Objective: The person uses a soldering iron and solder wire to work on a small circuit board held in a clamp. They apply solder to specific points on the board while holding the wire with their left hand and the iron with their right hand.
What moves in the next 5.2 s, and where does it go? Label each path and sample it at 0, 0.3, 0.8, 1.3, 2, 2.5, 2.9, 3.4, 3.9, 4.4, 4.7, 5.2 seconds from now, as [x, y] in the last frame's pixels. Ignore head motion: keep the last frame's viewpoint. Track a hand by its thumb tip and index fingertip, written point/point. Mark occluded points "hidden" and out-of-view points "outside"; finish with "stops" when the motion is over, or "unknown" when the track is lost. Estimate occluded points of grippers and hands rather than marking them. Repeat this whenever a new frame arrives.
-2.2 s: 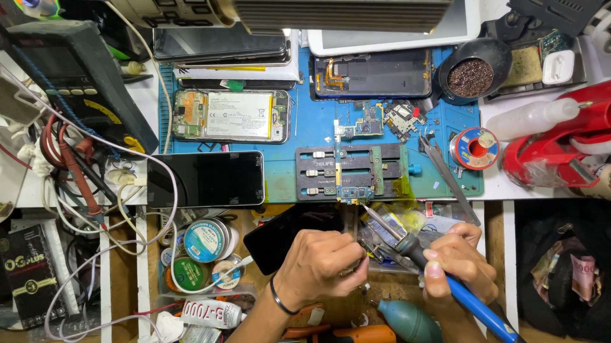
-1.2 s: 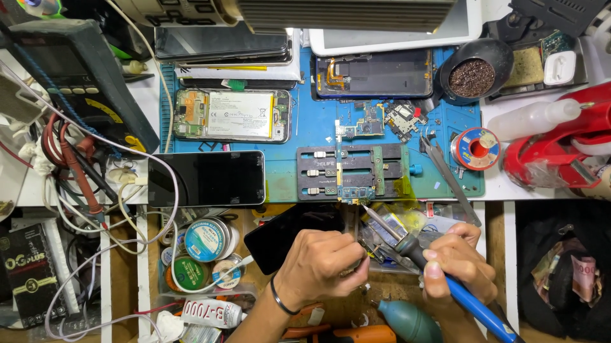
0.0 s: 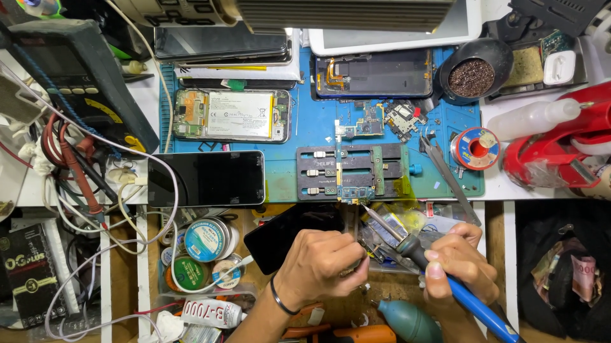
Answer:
blue-handled soldering iron: [429, 266] [427, 265] [428, 267] [425, 265] [425, 265] [426, 268] [427, 265] [427, 266] [465, 268] [480, 232] [477, 231] [479, 227]
small teal dispenser with thin wire tip: [349, 269] [350, 269] [350, 269] [349, 269] [348, 268] [348, 268] [348, 268] [349, 268] [349, 268] [344, 263] [336, 248] [313, 223]
left hand: [360, 252]/[345, 267] [361, 252]/[346, 266] [360, 253]/[346, 267] [361, 252]/[346, 266] [360, 252]/[345, 266] [361, 253]/[346, 267] [361, 252]/[346, 266] [361, 252]/[346, 266] [361, 252]/[348, 266] [361, 254]/[353, 261] [357, 240]/[356, 244] [338, 217]/[337, 211]
right hand: [437, 260]/[430, 263] [435, 260]/[430, 263] [435, 261]/[431, 265] [431, 261]/[427, 263] [431, 260]/[426, 261] [434, 264]/[427, 265] [431, 261]/[428, 264] [434, 260]/[429, 264] [471, 270]/[479, 259] [465, 236]/[480, 222] [479, 228]/[477, 220] [485, 231]/[487, 223]

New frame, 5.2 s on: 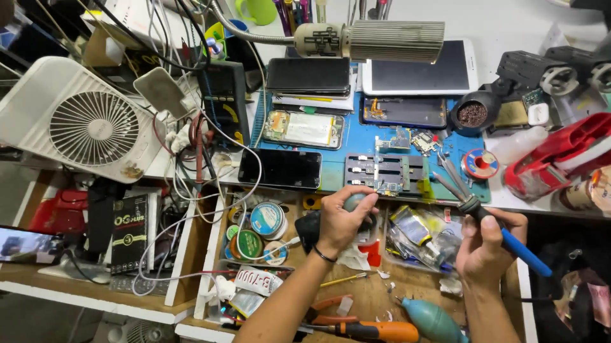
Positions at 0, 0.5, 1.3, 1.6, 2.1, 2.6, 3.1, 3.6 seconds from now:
blue-handled soldering iron: [485, 218] [484, 221] [483, 225] [478, 227] [485, 230] outside [588, 80] [581, 95]
small teal dispenser with thin wire tip: [356, 203] [358, 204] [365, 212] stops
left hand: [376, 198]/[375, 196] [370, 194]/[373, 198] [381, 202]/[382, 206] [385, 205]/[387, 207] [384, 206]/[384, 209] [381, 207]/[382, 205] stops
right hand: [489, 218]/[492, 217] [483, 223]/[489, 221] [484, 222]/[484, 218] [480, 223]/[481, 221] [485, 223]/[489, 222] outside [579, 74]/[588, 77] [585, 88]/[581, 87]

